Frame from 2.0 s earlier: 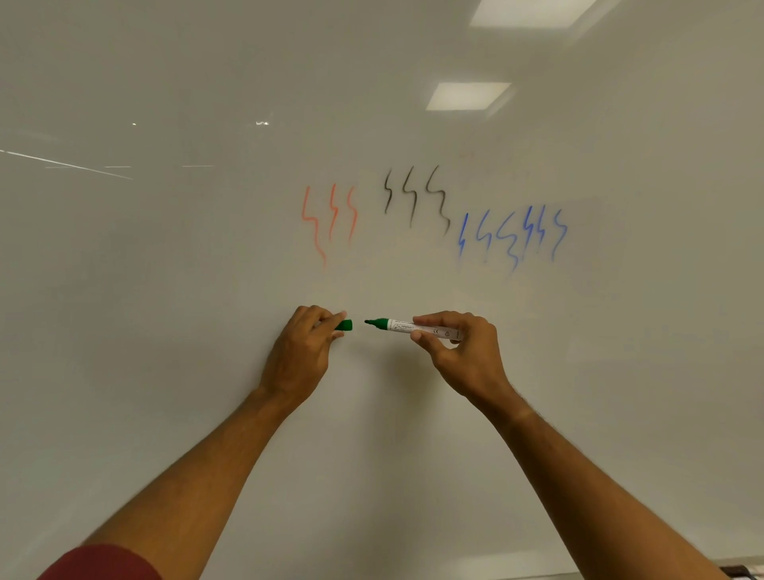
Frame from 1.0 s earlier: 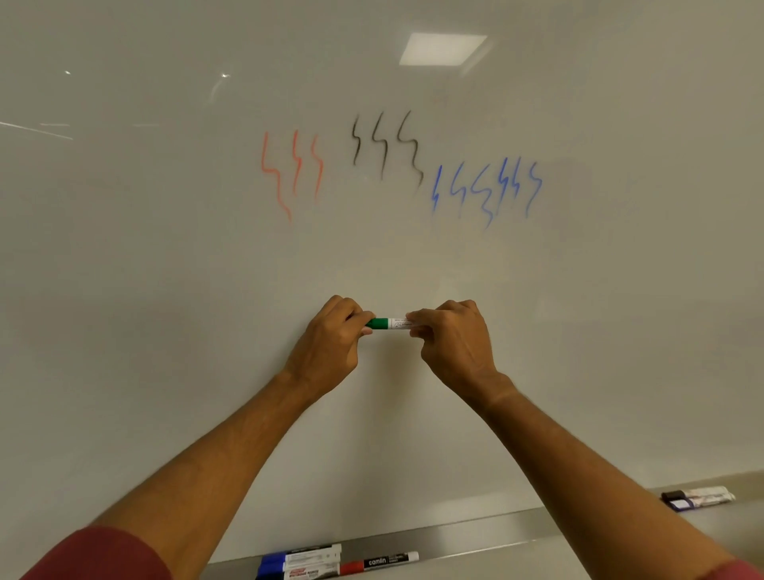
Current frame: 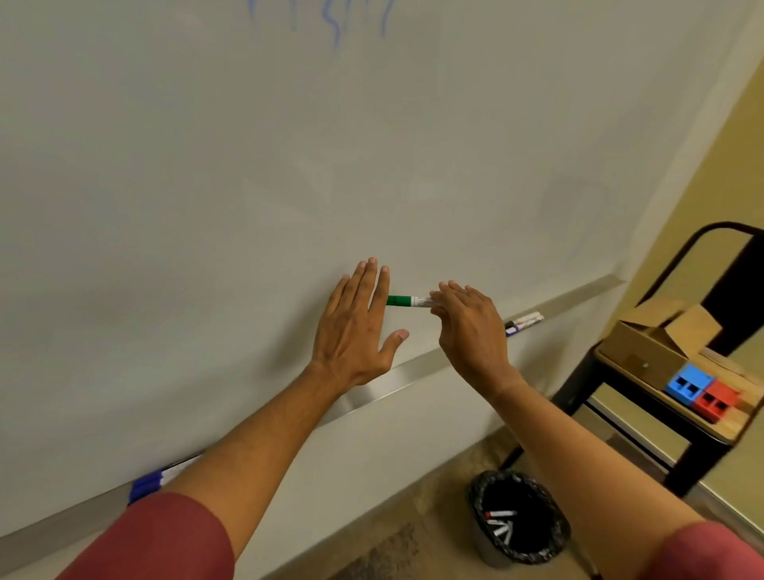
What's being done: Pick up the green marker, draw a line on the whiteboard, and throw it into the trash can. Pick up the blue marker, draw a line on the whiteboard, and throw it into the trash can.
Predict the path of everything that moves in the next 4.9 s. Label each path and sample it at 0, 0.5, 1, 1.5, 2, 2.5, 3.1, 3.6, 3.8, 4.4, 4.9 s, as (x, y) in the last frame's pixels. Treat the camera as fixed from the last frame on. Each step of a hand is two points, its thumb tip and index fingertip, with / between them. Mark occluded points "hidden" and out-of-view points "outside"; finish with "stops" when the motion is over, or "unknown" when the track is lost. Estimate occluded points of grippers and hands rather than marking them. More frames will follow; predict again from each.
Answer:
green marker: (417, 301) (529, 347) (558, 384) (553, 428) (554, 447) hidden hidden hidden hidden hidden hidden
left hand: (405, 330)/(381, 269) (527, 369)/(504, 315) (557, 408)/(530, 354) (552, 443)/(528, 392) (546, 455)/(521, 405) (543, 455)/(523, 407) (551, 443)/(531, 395) (555, 404)/(535, 355) (550, 381)/(527, 335) (526, 352)/(510, 311) (523, 345)/(505, 307)
right hand: (439, 314)/(436, 299) (556, 359)/(551, 351) (581, 394)/(575, 385) (581, 445)/(572, 431) (580, 462)/(574, 451) (576, 450)/(577, 436) (571, 439)/(578, 423) (568, 397)/(573, 376) (559, 373)/(565, 353) (533, 335)/(535, 316) (530, 331)/(518, 323)

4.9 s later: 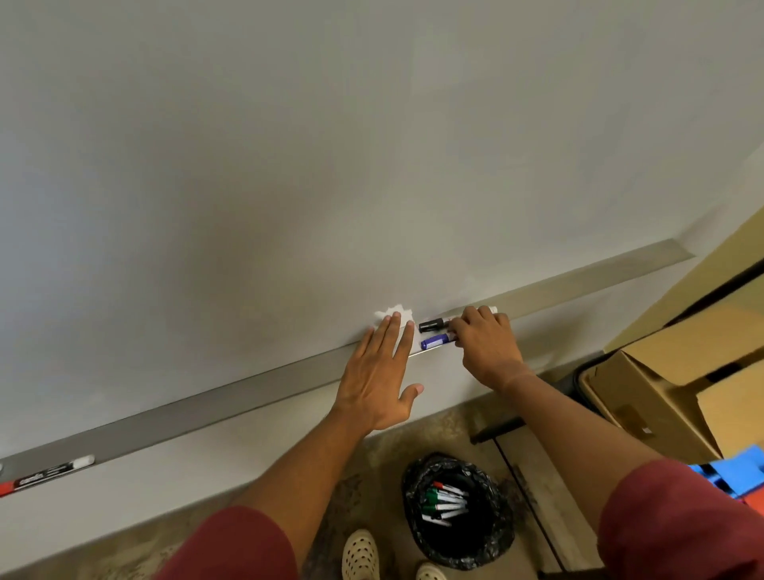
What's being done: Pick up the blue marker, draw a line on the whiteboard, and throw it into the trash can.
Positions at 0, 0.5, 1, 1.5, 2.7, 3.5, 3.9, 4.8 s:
blue marker: (450, 338) (442, 338) (333, 367) (166, 422) outside hidden hidden hidden
left hand: (424, 379)/(407, 315) (411, 380)/(394, 319) (315, 393)/(298, 338) (139, 467)/(123, 439) outside unknown
right hand: (467, 341)/(455, 325) (461, 335)/(451, 326) (344, 371)/(333, 365) (184, 421)/(170, 413) outside unknown

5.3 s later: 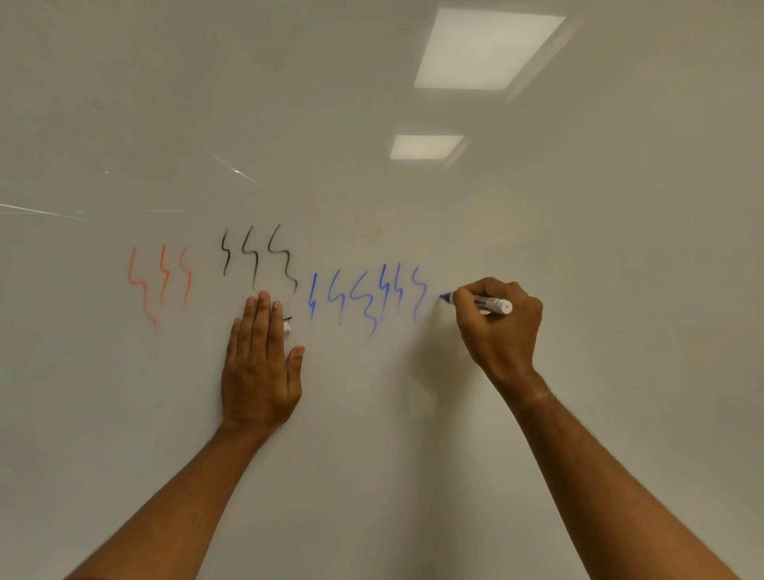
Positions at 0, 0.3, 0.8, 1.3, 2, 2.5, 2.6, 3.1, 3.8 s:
blue marker: (481, 303) (480, 291) (467, 361) (425, 402) (424, 456) (440, 488) (447, 495) (470, 546) outside
left hand: (294, 344)/(269, 302) (294, 344)/(269, 304) (279, 342)/(273, 314) (312, 396)/(314, 385) (382, 457)/(376, 433) (403, 492)/(402, 469) (413, 500)/(412, 477) (444, 576)/(435, 525) outside
right hand: (466, 286)/(458, 291) (469, 276)/(464, 269) (444, 354)/(438, 358) (413, 407)/(409, 392) (425, 453)/(416, 443) (451, 493)/(443, 470) (458, 496)/(448, 474) (488, 564)/(486, 543) outside

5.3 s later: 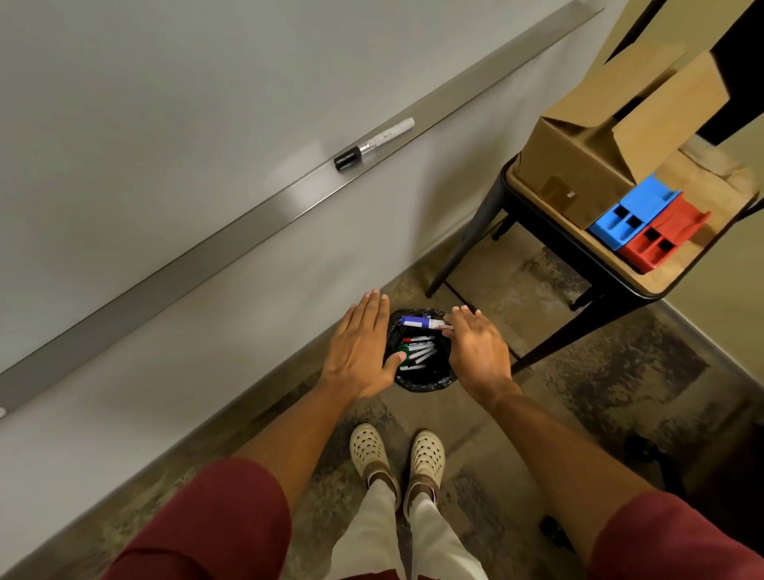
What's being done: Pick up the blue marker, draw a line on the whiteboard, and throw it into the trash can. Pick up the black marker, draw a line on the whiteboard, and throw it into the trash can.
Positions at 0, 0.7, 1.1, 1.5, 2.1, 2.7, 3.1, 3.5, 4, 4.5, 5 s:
black marker: (375, 142) (375, 142) (375, 142) (375, 142) (375, 142) (341, 155) (306, 187) (243, 234) (41, 315) outside outside
left hand: (405, 349)/(383, 292) (392, 339)/(375, 286) (394, 324)/(369, 264) (367, 270)/(325, 202) (337, 208)/(302, 142) (328, 213)/(302, 153) (299, 209)/(274, 156) (230, 245)/(233, 218) (6, 339)/(19, 314) outside outside
right hand: (456, 340)/(457, 322) (430, 324)/(441, 298) (422, 310)/(440, 275) (394, 254)/(413, 208) (370, 154)/(366, 125) (366, 157)/(350, 153) (342, 191)/(316, 180) (267, 232)/(253, 216) (73, 298)/(64, 299) outside outside

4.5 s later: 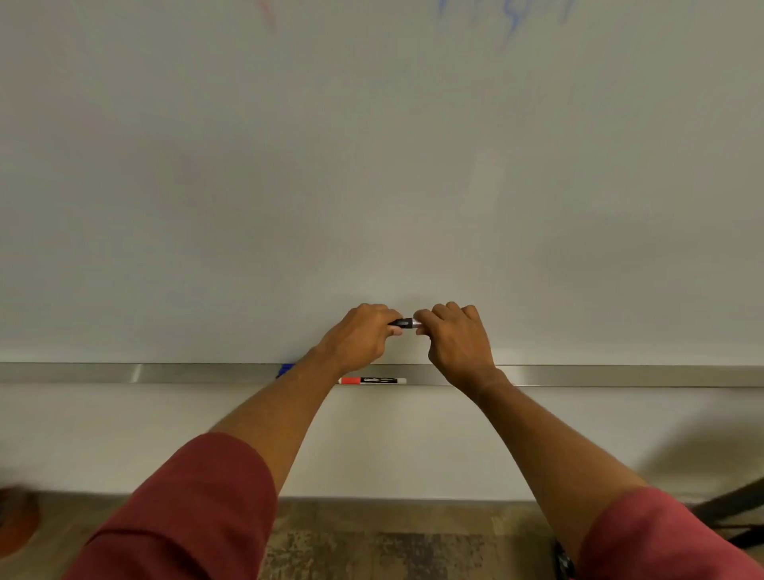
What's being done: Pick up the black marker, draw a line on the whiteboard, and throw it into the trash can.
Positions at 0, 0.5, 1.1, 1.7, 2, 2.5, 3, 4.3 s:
black marker: (413, 323) (408, 304) (398, 167) (373, 57) (371, 37) (357, 58) (380, 51) (354, 121)
left hand: (391, 328)/(394, 325) (333, 308)/(330, 304) (309, 150)/(304, 144) (243, 43)/outside (238, 35)/outside (239, 41)/outside (241, 42)/outside (290, 121)/(290, 94)
right hand: (434, 331)/(422, 324) (414, 305)/(415, 301) (401, 176)/(398, 158) (364, 54)/(369, 44) (355, 24)/(366, 26) (339, 46)/(337, 35) (361, 45)/(360, 33) (349, 122)/(349, 109)

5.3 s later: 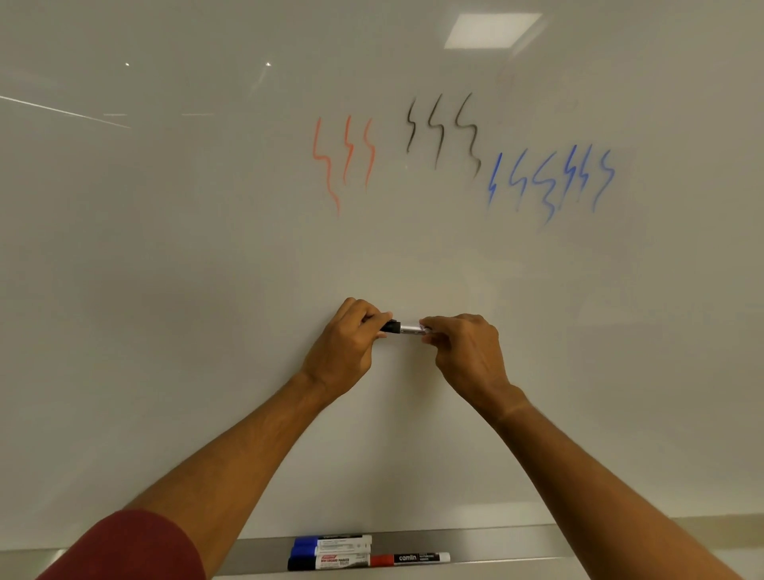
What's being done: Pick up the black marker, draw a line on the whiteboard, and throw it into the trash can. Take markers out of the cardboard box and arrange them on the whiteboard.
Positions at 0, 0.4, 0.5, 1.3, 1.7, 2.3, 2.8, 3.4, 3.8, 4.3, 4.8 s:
black marker: (413, 329) (430, 340) (440, 348) (640, 515) outside outside outside outside hidden hidden hidden
left hand: (377, 334)/(384, 312) (404, 354)/(401, 320) (415, 369)/(407, 322) (622, 546)/(599, 464) outside outside outside outside outside outside outside
right hand: (432, 333)/(422, 321) (451, 349)/(445, 338) (458, 360)/(456, 346) (672, 542)/(667, 519) outside outside outside outside outside outside outside

